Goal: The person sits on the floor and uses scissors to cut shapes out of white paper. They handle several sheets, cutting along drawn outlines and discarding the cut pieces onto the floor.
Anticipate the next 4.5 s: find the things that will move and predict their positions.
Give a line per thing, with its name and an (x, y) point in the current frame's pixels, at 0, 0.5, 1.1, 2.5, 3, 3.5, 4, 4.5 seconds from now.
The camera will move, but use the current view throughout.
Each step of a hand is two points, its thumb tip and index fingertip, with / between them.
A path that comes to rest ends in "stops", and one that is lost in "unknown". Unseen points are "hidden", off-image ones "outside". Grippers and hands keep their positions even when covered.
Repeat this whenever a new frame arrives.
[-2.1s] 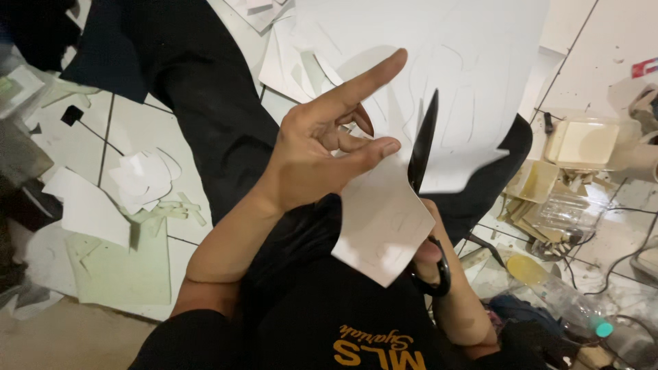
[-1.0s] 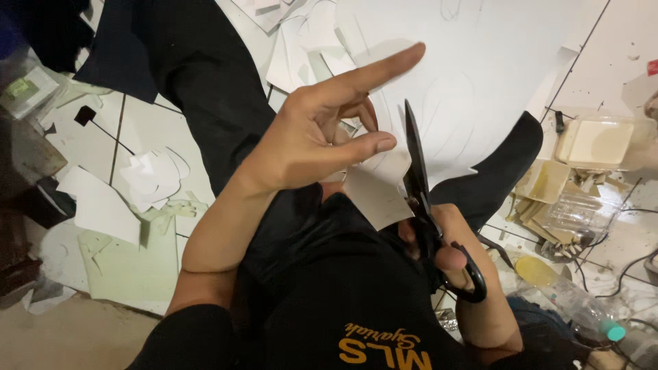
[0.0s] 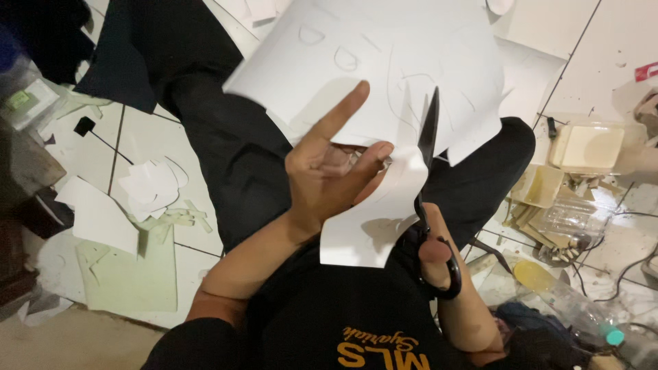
large black scissors: (422, 195) (415, 189) (410, 189) (413, 193) (424, 197) (420, 196) (426, 179) (429, 160)
white paper sheet with drawn outlines: (380, 87) (374, 85) (389, 98) (394, 95) (390, 103) (390, 105) (398, 107) (387, 105)
left hand: (387, 153)/(360, 101) (382, 141)/(360, 94) (376, 150)/(361, 84) (384, 168)/(387, 95) (374, 154)/(367, 87) (379, 160)/(364, 98) (387, 171)/(371, 113) (393, 174)/(372, 114)
right hand: (426, 242)/(403, 208) (422, 250)/(393, 240) (429, 245)/(369, 206) (433, 239)/(418, 240) (475, 254)/(417, 260) (450, 254)/(411, 248) (443, 255)/(384, 227) (413, 245)/(381, 213)

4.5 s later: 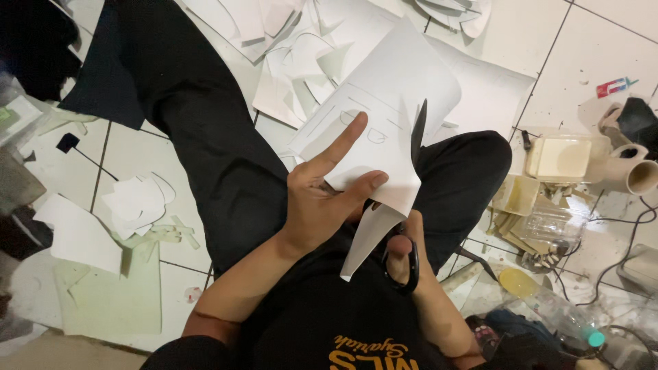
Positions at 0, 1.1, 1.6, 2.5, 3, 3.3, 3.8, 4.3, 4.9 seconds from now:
large black scissors: (415, 170) (400, 189) (401, 178) (401, 188) (393, 194) (395, 193) stops
white paper sheet with drawn outlines: (375, 118) (373, 127) (369, 125) (336, 150) (336, 157) stops
left hand: (382, 183)/(361, 127) (342, 160)/(360, 96) (348, 158)/(366, 97) (323, 157)/(367, 139) (322, 163)/(372, 150) stops
right hand: (404, 252)/(372, 222) (402, 251)/(373, 217) (410, 246)/(392, 239) (423, 241)/(381, 219) (412, 243)/(383, 228) (414, 245)/(386, 229) (415, 249)/(390, 228) (414, 250)/(391, 229) (412, 248)/(406, 240)

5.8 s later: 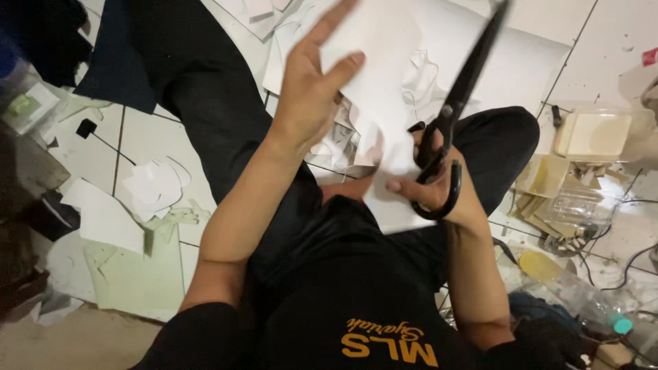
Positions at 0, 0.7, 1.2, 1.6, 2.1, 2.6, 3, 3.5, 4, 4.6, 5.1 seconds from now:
large black scissors: (449, 113) (471, 115) (476, 131) (466, 125) (465, 125) (465, 123) (429, 147) (414, 164) (422, 156) (414, 141) (425, 139)
white paper sheet with drawn outlines: (378, 92) (390, 131) (388, 68) hidden hidden hidden hidden hidden hidden hidden hidden
long white paper strip with drawn outlines: (375, 46) (375, 46) (375, 46) (375, 46) (375, 46) (402, 96) hidden (477, 83) (457, 89) (389, 90) (401, 99)
left hand: (366, 62)/(349, 3) (374, 96)/(366, 84) (368, 41)/(338, 36) unknown
right hand: (391, 189)/(416, 153) (419, 169)/(439, 158) (438, 152)/(449, 156) (432, 146)/(440, 153) (432, 137)/(431, 154) (434, 133)/(434, 150) (414, 175)/(407, 183) (415, 215)/(380, 173) (417, 207)/(392, 176) (400, 166)/(390, 185) (409, 153)/(396, 172)

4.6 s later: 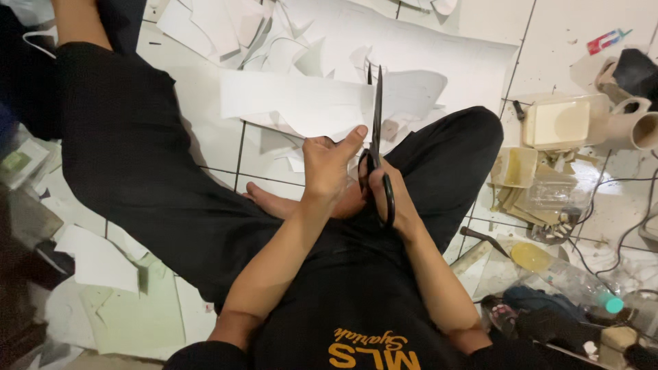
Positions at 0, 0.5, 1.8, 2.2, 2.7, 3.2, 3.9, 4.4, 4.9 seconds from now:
large black scissors: (375, 147) (391, 144) (374, 189) (432, 126) (469, 157) (508, 168) (445, 169) (380, 231) (374, 234)
long white paper strip with drawn outlines: (308, 103) (332, 113) (334, 151) (355, 174) (385, 197) (398, 205) (341, 172) (273, 162) (306, 168)
left hand: (358, 136)/(343, 138) (322, 142)/(320, 140) (341, 147)/(322, 136) (324, 133)/(335, 120) (122, 99)/(80, 120) (354, 216)/(335, 214) (364, 186)/(349, 160) (332, 177)/(309, 137) (352, 195)/(336, 156)
right hand: (366, 172)/(360, 190) (377, 159)/(370, 179) (368, 207)/(378, 218) (382, 171)/(394, 159) (414, 188)/(418, 184) (435, 196)/(442, 185) (380, 212)/(377, 206) (385, 293)/(353, 235) (392, 320)/(358, 266)

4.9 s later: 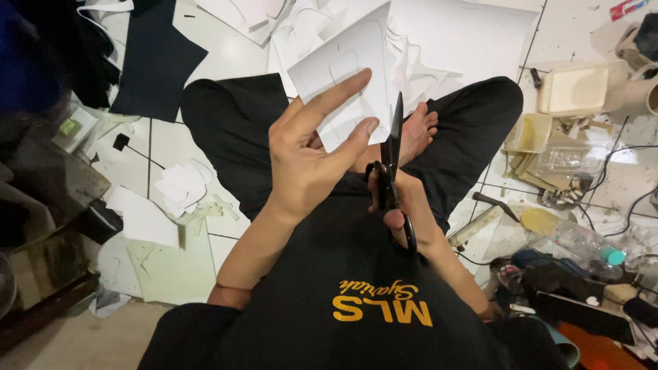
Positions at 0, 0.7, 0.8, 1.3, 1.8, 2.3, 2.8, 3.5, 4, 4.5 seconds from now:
large black scissors: (390, 168) (387, 159) (389, 157) (384, 142) (388, 141) (393, 140) stops
long white paper strip with drawn outlines: (344, 77) (342, 69) (342, 67) (344, 71) (348, 75) (355, 75) (354, 74) (354, 74) (365, 87) (367, 92)
left hand: (373, 125)/(361, 88) (373, 119)/(360, 77) (375, 119)/(360, 74) (370, 97)/(362, 59) (374, 100)/(366, 62) (382, 102)/(375, 65) (381, 102)/(372, 62) (382, 102)/(374, 61) (389, 114)/(384, 74) (384, 100)/(374, 59)
right hand: (404, 227)/(375, 202) (393, 214)/(373, 204) (396, 215)/(375, 205) (393, 187)/(378, 191) (400, 192)/(385, 193) (400, 192)/(391, 196) (400, 192)/(389, 194) (392, 186)/(389, 193) stops

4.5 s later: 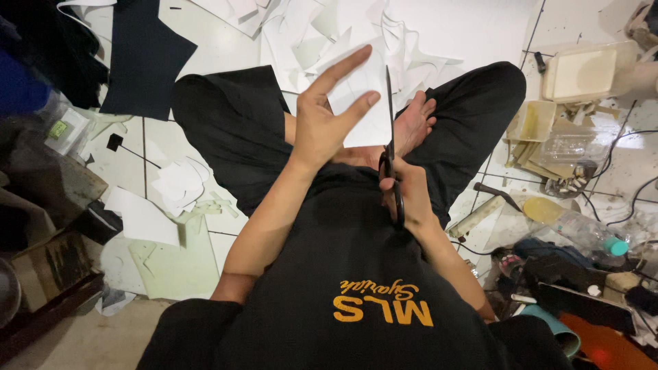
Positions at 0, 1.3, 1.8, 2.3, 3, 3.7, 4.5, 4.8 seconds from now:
large black scissors: (391, 142) (396, 133) (395, 128) (399, 130) (396, 134) (403, 125) (379, 121) (379, 122)
long white paper strip with drawn outlines: (360, 92) (363, 113) (366, 118) (371, 124) (358, 127) (363, 97) (326, 92) (319, 90)
left hand: (378, 101)/(366, 57) (384, 119)/(378, 73) (372, 96)/(369, 88) (374, 99)/(374, 89) (370, 100)/(375, 91) (365, 97)/(361, 80) (363, 86)/(370, 128) (359, 86)/(367, 128)
right hand: (388, 187)/(388, 191) (395, 175)/(390, 181) (397, 174)/(383, 173) (403, 177)/(381, 175) (409, 183)/(392, 190) (423, 171)/(378, 186) (384, 173)/(363, 174) (382, 177)/(368, 182)

